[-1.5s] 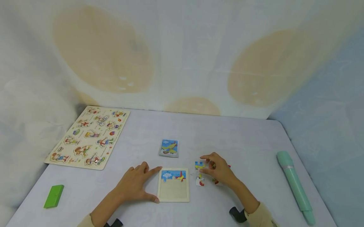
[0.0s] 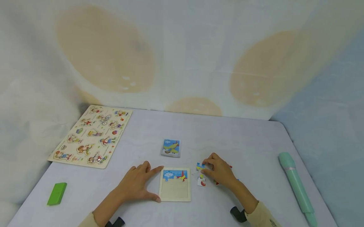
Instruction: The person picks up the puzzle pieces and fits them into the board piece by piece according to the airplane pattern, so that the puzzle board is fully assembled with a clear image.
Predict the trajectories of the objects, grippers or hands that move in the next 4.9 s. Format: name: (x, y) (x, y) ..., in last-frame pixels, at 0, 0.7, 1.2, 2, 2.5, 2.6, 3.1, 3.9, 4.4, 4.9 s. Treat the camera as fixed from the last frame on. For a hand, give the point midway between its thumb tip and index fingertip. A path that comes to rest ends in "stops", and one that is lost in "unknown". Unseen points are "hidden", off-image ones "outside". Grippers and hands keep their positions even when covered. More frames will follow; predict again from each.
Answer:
blue and yellow puzzle piece: (201, 166) (198, 166) (194, 169) (184, 176) (178, 177) (177, 177) (168, 181) (167, 183) stops
right hand: (202, 169) (200, 168) (196, 171) (185, 177) (180, 179) (178, 180) (171, 182) (168, 183) (167, 188) (167, 191)

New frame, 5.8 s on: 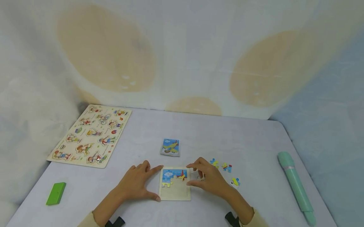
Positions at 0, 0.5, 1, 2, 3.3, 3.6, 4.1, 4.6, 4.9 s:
yellow fuselage puzzle piece: (214, 163) (214, 163) (214, 163) (215, 165) (199, 172) (190, 178) (178, 182) (175, 182) (175, 182)
right hand: (187, 175) (198, 173) (207, 168) (215, 165) (198, 174) (189, 179) (178, 184) (174, 182) (174, 182)

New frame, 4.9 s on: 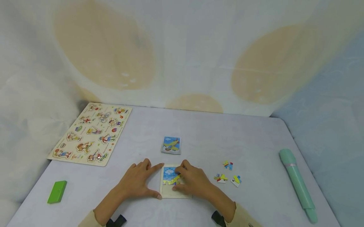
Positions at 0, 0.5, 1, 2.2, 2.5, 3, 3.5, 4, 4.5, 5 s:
blue puzzle piece with red patch: (229, 165) (229, 165) (229, 165) (229, 165) (229, 165) (229, 165) (230, 165) (230, 166) (229, 166) (219, 170)
right hand: (175, 180) (174, 188) (175, 184) (224, 168) (229, 166) (231, 166) (231, 167) (231, 168) (231, 168) (221, 172)

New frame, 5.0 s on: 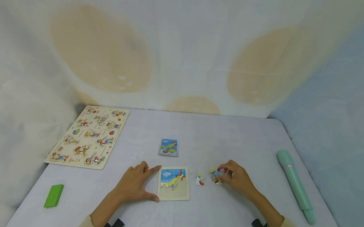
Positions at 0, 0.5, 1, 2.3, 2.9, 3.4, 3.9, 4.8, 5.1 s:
blue puzzle piece with red patch: (216, 172) (202, 176) (189, 179) (182, 181) stops
right hand: (218, 174) (206, 177) (191, 181) (183, 182) (181, 190) (183, 188) (194, 184) (200, 181) (200, 182)

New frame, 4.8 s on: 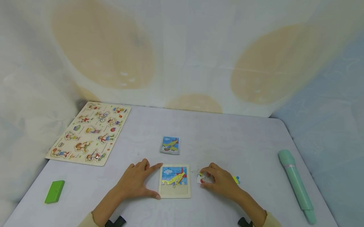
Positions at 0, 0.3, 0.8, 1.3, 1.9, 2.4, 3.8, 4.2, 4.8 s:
white puzzle piece with red nose: (201, 178) (201, 179) (202, 180) (200, 180) (189, 185) (178, 188) (166, 190) stops
right hand: (201, 180) (201, 180) (202, 180) (201, 179) (189, 186) (178, 188) (167, 192) (168, 199) (167, 200)

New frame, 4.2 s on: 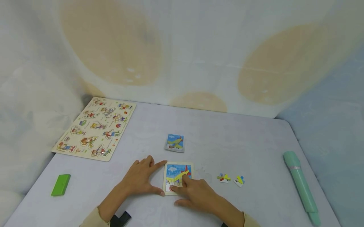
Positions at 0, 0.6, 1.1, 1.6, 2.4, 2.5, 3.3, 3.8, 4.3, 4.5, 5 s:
yellow and white engine puzzle piece: (224, 178) (224, 178) (224, 178) (224, 178) (224, 178) (224, 178) (225, 178) (224, 179) (224, 179) (223, 179) (217, 181)
right hand: (172, 196) (172, 197) (172, 197) (187, 188) (215, 180) (219, 180) (226, 180) (226, 181) (226, 181) (225, 181) (219, 183)

